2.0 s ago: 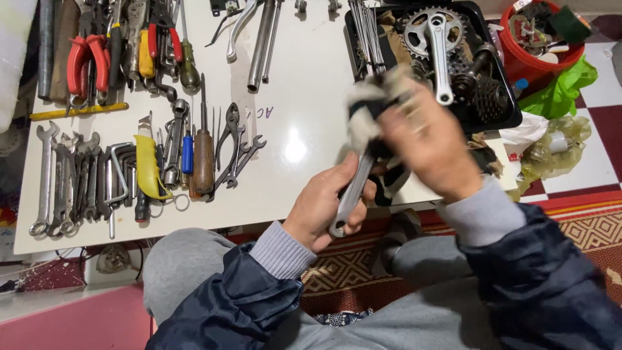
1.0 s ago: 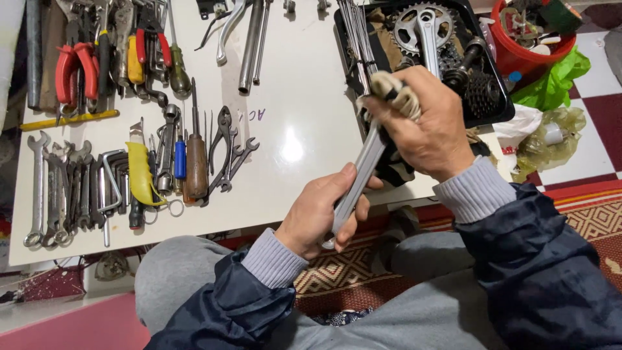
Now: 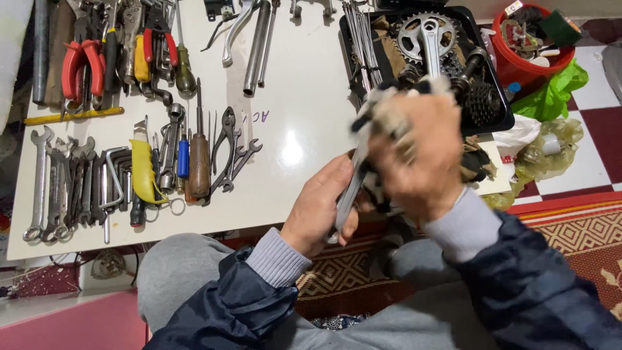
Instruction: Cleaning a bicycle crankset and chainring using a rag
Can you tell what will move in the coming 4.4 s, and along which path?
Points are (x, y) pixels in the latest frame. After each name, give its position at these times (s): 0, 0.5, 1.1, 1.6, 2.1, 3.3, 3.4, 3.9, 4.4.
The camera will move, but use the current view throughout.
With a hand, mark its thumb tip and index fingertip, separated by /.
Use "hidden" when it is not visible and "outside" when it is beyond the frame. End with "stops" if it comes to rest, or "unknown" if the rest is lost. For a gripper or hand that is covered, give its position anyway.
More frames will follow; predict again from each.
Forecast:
silver crank arm: (358, 168) (371, 158) (371, 160) (361, 175) (362, 174) (365, 158) (359, 152) (349, 164) (349, 160)
black and cream striped rag: (389, 131) (405, 126) (387, 116) (366, 131) (370, 134) (385, 150) (381, 150) (379, 129) (390, 116)
left hand: (348, 161)/(370, 157) (357, 169)/(372, 152) (364, 179)/(370, 150) (364, 187)/(362, 166) (363, 187)/(364, 164) (361, 176)/(360, 151) (353, 171)/(347, 148) (364, 174)/(359, 189) (360, 174)/(356, 187)
right hand: (380, 134)/(387, 154) (421, 56)/(409, 95) (386, 81)/(382, 93) (350, 124)/(368, 120) (359, 113)/(373, 112) (397, 77)/(381, 115) (400, 73)/(366, 115) (410, 114)/(399, 75) (422, 96)/(422, 59)

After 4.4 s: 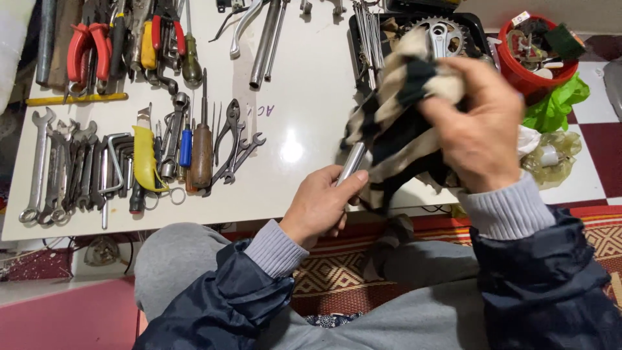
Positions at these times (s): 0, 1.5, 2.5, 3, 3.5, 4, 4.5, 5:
silver crank arm: (355, 158) (347, 159) (347, 159) (351, 147) (352, 149) (347, 156) stops
black and cream striped rag: (398, 117) (426, 89) (370, 100) (362, 114) (367, 103) (361, 113) (370, 132) (384, 109)
left hand: (365, 173)/(360, 186) (336, 149)/(349, 176) (312, 136)/(360, 157) (348, 158)/(358, 156) (355, 159)/(348, 147) (364, 167)/(353, 146) (338, 152)/(348, 146) (345, 151)/(354, 141)
right hand: (432, 99)/(434, 62) (479, 62)/(507, 36) (370, 119)/(379, 92) (359, 125)/(359, 98) (375, 114)/(368, 92) (361, 131)/(359, 103) (369, 136)/(373, 110) (382, 113)/(390, 90)

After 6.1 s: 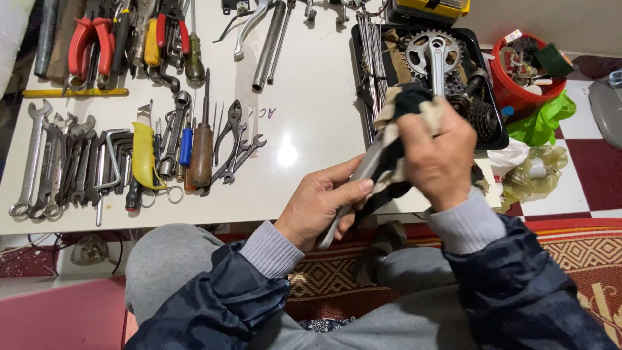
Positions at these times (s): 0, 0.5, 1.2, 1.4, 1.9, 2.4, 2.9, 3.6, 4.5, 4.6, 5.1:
silver crank arm: (363, 173) (364, 171) (340, 166) (344, 169) (342, 164) (344, 160) (340, 156) (334, 146) (304, 132) stops
black and cream striped rag: (400, 126) (402, 171) (361, 165) (370, 146) (362, 162) (351, 182) (346, 188) (340, 176) (330, 211) (331, 208) (330, 206)
left hand: (371, 182)/(369, 153) (362, 177)/(376, 156) (333, 148)/(357, 159) (333, 149)/(358, 173) (323, 141)/(368, 157) (312, 136)/(366, 161) (321, 129)/(361, 140) (331, 136)/(357, 130) (294, 114)/(312, 103) (292, 115)/(309, 104) (290, 113)/(304, 100)
right hand: (393, 114)/(390, 116) (423, 105)/(408, 116) (353, 171)/(349, 150) (374, 153)/(368, 124) (370, 170)/(356, 147) (360, 187)/(344, 168) (356, 195)/(338, 174) (347, 177)/(331, 158) (325, 215)/(320, 196) (325, 209)/(322, 191) (326, 203)/(325, 190)

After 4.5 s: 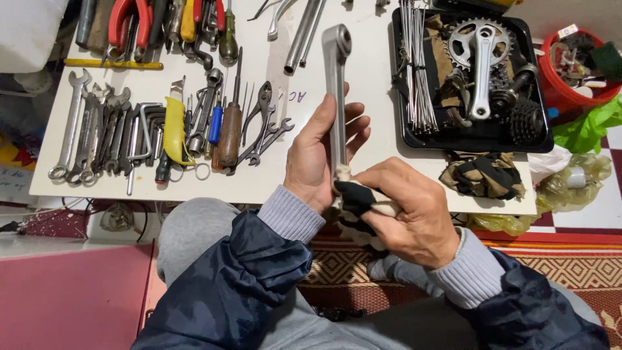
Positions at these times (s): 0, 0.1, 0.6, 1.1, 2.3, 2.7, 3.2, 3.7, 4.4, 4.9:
silver crank arm: (336, 119) (335, 118) (332, 116) (331, 114) (324, 100) (337, 106) (340, 106) (317, 97) (344, 110) (378, 142)
black and cream striped rag: (358, 202) (359, 199) (358, 197) (358, 196) (360, 178) (359, 174) (362, 174) (375, 205) (363, 193) (427, 118)
left hand: (328, 99)/(347, 89) (326, 100)/(344, 90) (325, 99)/(339, 86) (326, 99)/(330, 83) (321, 94)/(313, 77) (330, 104)/(332, 90) (329, 103)/(344, 87) (299, 88)/(317, 66) (326, 105)/(350, 94) (365, 128)/(383, 136)
right hand: (352, 206)/(349, 186) (353, 200)/(351, 181) (354, 193)/(354, 180) (355, 197)/(356, 182) (355, 189)/(360, 166) (358, 172)/(361, 153) (358, 168)/(356, 149) (373, 198)/(361, 190) (355, 195)/(352, 167) (430, 103)/(438, 59)

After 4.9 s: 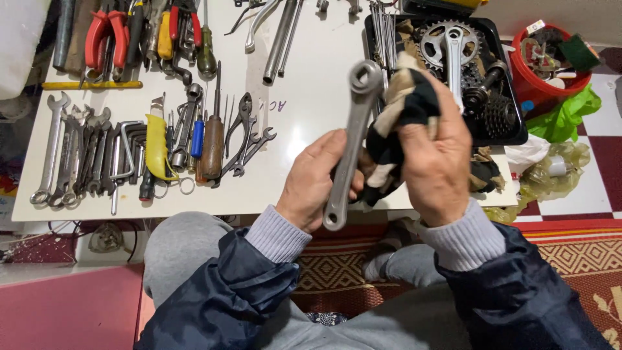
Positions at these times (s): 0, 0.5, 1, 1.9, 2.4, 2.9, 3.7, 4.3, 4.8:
silver crank arm: (351, 148) (371, 169) (325, 98) (302, 38) (298, 34) (297, 28) (298, 44) stops
black and cream striped rag: (398, 122) (423, 130) (445, 140) (474, 126) (480, 118) (559, 109) (608, 121) outside outside
left hand: (342, 134)/(361, 141) (368, 155)/(382, 174) (334, 102)/(327, 98) (305, 51)/(294, 42) (303, 51)/(291, 41) (303, 44)/(290, 35) (451, 70)/(430, 85) (455, 89)/(440, 96) (457, 89)/(440, 88)
right hand: (400, 107)/(404, 64) (431, 87)/(425, 77) (468, 100)/(472, 75) (493, 106)/(499, 67) (498, 81)/(509, 65) outside/(617, 46) outside outside outside

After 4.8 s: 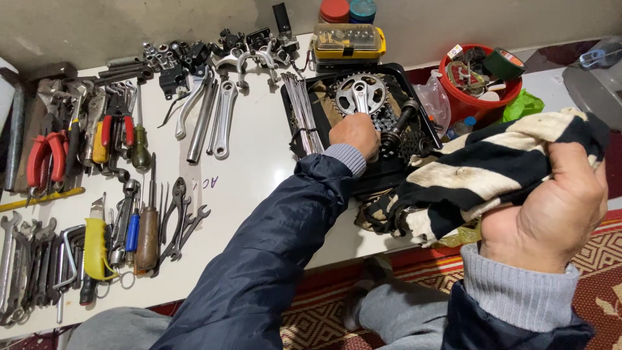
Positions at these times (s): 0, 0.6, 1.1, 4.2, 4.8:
black and cream striped rag: (486, 173) (470, 175) (454, 169) hidden (268, 216)
silver crankset with chainring: (362, 102) (362, 101) (358, 102) hidden (224, 188)
left hand: (376, 131)/(363, 131) (373, 116)/(369, 114) (351, 121)/(354, 135) (287, 221)/(298, 222) (225, 242)/(245, 249)
right hand: (548, 138)/(561, 123) (523, 134)/(542, 113) (518, 126)/(529, 113) unknown

